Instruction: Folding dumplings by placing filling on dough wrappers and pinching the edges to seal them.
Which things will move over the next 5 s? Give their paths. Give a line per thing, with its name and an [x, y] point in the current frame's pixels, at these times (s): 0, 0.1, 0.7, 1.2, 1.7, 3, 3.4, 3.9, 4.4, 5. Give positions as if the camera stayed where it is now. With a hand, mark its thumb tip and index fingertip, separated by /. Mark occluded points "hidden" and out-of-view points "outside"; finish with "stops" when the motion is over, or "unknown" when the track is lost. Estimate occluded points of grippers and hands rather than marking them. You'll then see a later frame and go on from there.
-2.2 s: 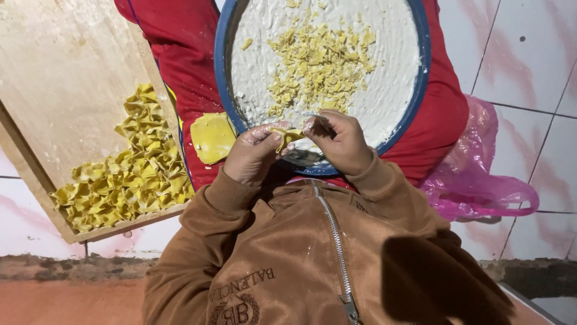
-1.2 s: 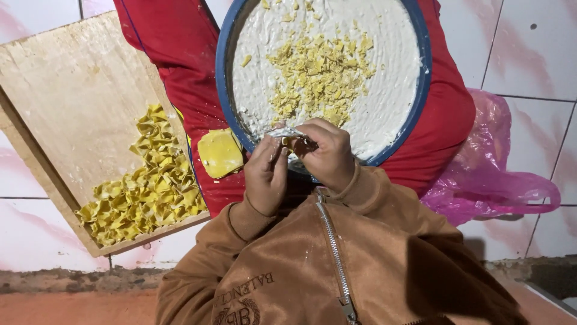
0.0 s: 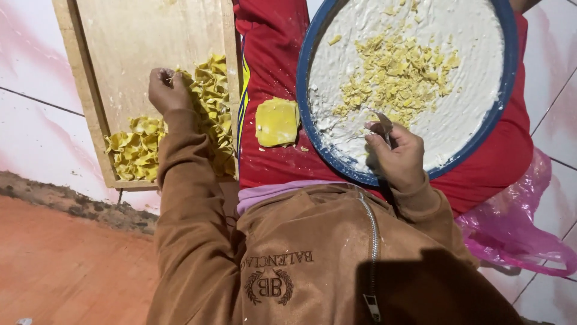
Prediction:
wooden tray: [153, 70] [153, 70] [153, 70] [157, 75] [146, 61] [142, 50] [146, 86] [116, 106] [134, 101] [141, 108]
metal fork: [384, 125] [383, 126] [388, 130] [387, 139] [387, 137] [377, 140] [294, 135] [270, 149] [294, 147] [315, 150]
left hand: [178, 77]/[172, 79] [182, 77]/[177, 80] [165, 112]/[156, 108] [197, 175]/[197, 172] [210, 140]/[195, 137] [117, 102]/[105, 107] [132, 135]/[123, 143] [175, 141]/[173, 154] [236, 131]/[236, 142] [226, 139]/[213, 142]
right hand: [363, 136]/[366, 129] [363, 137]/[367, 129] [370, 141]/[372, 134] [370, 147]/[371, 140] [373, 146]/[375, 138] [360, 147]/[360, 143] [297, 149]/[292, 149] [272, 162]/[270, 164] [295, 161]/[292, 161] [314, 163]/[311, 160]

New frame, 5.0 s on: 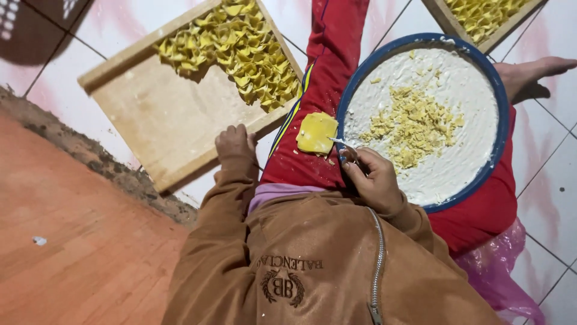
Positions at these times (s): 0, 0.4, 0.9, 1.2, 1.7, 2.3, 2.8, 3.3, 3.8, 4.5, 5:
wooden tray: [194, 92] [202, 109] [214, 98] stops
metal fork: [347, 151] [357, 156] [390, 176] [381, 170] [374, 170] [369, 161] [371, 158] [376, 153] [383, 158] [365, 186] [412, 166]
yellow dumpling wrapper: hidden hidden [324, 125] [328, 124] [319, 125] [335, 128] [352, 145] [344, 137] [366, 143] [377, 164] [386, 159]
left hand: [255, 138]/[244, 138] [268, 144]/[257, 144] [330, 147]/[328, 141] [332, 145]/[328, 146] [298, 118]/[303, 119] [326, 124]/[318, 139] [343, 129]/[353, 132] [330, 123]/[338, 127] [356, 124]/[352, 140] [377, 152]/[387, 170] [373, 150]/[381, 150]
right hand: [344, 161]/[342, 158] [354, 167]/[352, 161] [399, 190]/[396, 181] [390, 179]/[389, 170] [384, 182]/[380, 180] [377, 171]/[375, 163] [381, 167]/[380, 163] [388, 171]/[387, 165] [388, 175]/[394, 167] [379, 174]/[374, 168] [398, 159]/[402, 159]

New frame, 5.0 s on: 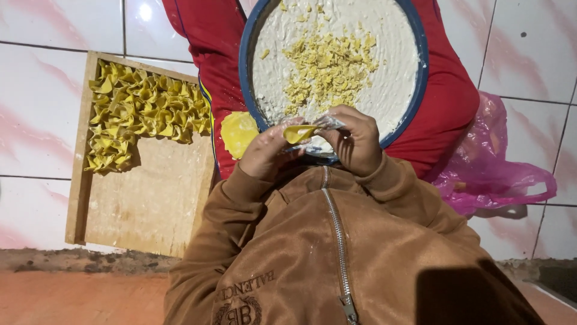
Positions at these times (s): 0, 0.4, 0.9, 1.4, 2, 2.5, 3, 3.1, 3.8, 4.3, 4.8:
metal fork: [330, 124] [316, 142] [317, 139] [339, 112] [314, 119] [322, 121] [335, 117] [335, 118] [306, 128] [313, 143] [293, 122]
yellow dumpling wrapper: [300, 134] [298, 135] [297, 138] [311, 139] [316, 128] [259, 137] [195, 143] [198, 140] [207, 137] [207, 137] hidden
left hand: [288, 130]/[300, 122] [300, 138]/[300, 127] [297, 136]/[298, 129] [300, 141]/[300, 133] [304, 140]/[305, 123] [267, 142]/[259, 130] [201, 142]/[193, 144] [203, 139]/[195, 142] [262, 139]/[259, 143] [244, 136]/[246, 138] [235, 119]/[240, 121]
right hand: [314, 125]/[317, 124] [309, 135]/[305, 127] [310, 138]/[307, 125] [327, 129]/[329, 133] [313, 130]/[315, 123] [312, 135]/[312, 123] [323, 126]/[325, 121] [323, 127]/[324, 123] [322, 136]/[316, 134] [321, 144]/[321, 149] [307, 131]/[301, 125]

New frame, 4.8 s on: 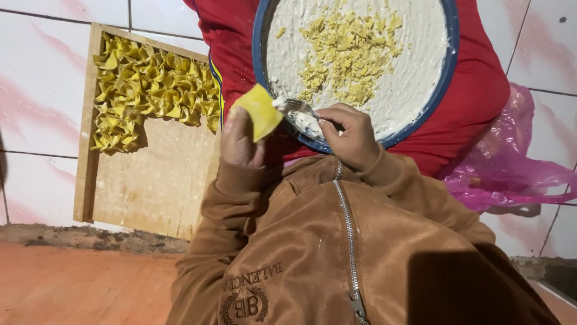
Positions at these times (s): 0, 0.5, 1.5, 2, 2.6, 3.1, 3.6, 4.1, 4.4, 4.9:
metal fork: [305, 109] [307, 110] [304, 124] [312, 129] [308, 140] [327, 123] [321, 132] [344, 105] [322, 115] [313, 120]
yellow dumpling wrapper: [258, 112] [255, 110] [290, 140] [291, 124] [297, 151] [301, 127] [304, 126] [314, 130] stops
left hand: [244, 105]/[250, 107] [228, 103]/[245, 94] [273, 122]/[277, 128] [270, 101]/[276, 103] [290, 124]/[309, 137] [304, 128]/[306, 124] [308, 130]/[308, 118] [312, 133]/[310, 121] [310, 130]/[307, 117] [304, 134]/[306, 126]
right hand: [320, 120]/[313, 113] [325, 121]/[319, 115] [331, 118]/[321, 118] [317, 134]/[314, 121] [315, 133]/[313, 126] [320, 121]/[319, 120] [319, 124]/[315, 117] [331, 118]/[333, 126] [313, 134]/[323, 122] [318, 124]/[318, 120]

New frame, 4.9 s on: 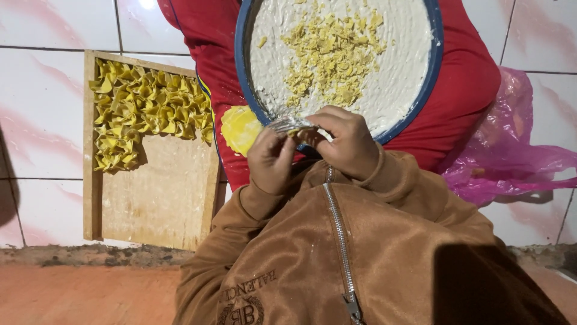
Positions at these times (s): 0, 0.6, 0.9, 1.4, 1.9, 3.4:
metal fork: [298, 124] [300, 126] [306, 113] [309, 105] [318, 98] [300, 113]
yellow dumpling wrapper: [298, 133] [299, 134] [292, 129] [298, 136] [194, 146] [198, 137]
left hand: [292, 138]/[294, 130] [293, 135]/[285, 123] [291, 133]/[283, 122] [296, 143]/[302, 136] [196, 149]/[192, 150] [261, 134]/[260, 138]
right hand: [303, 128]/[302, 124] [306, 126]/[304, 123] [307, 125]/[307, 123] [303, 122]/[301, 121] [310, 118]/[309, 116] [320, 118]/[310, 117]

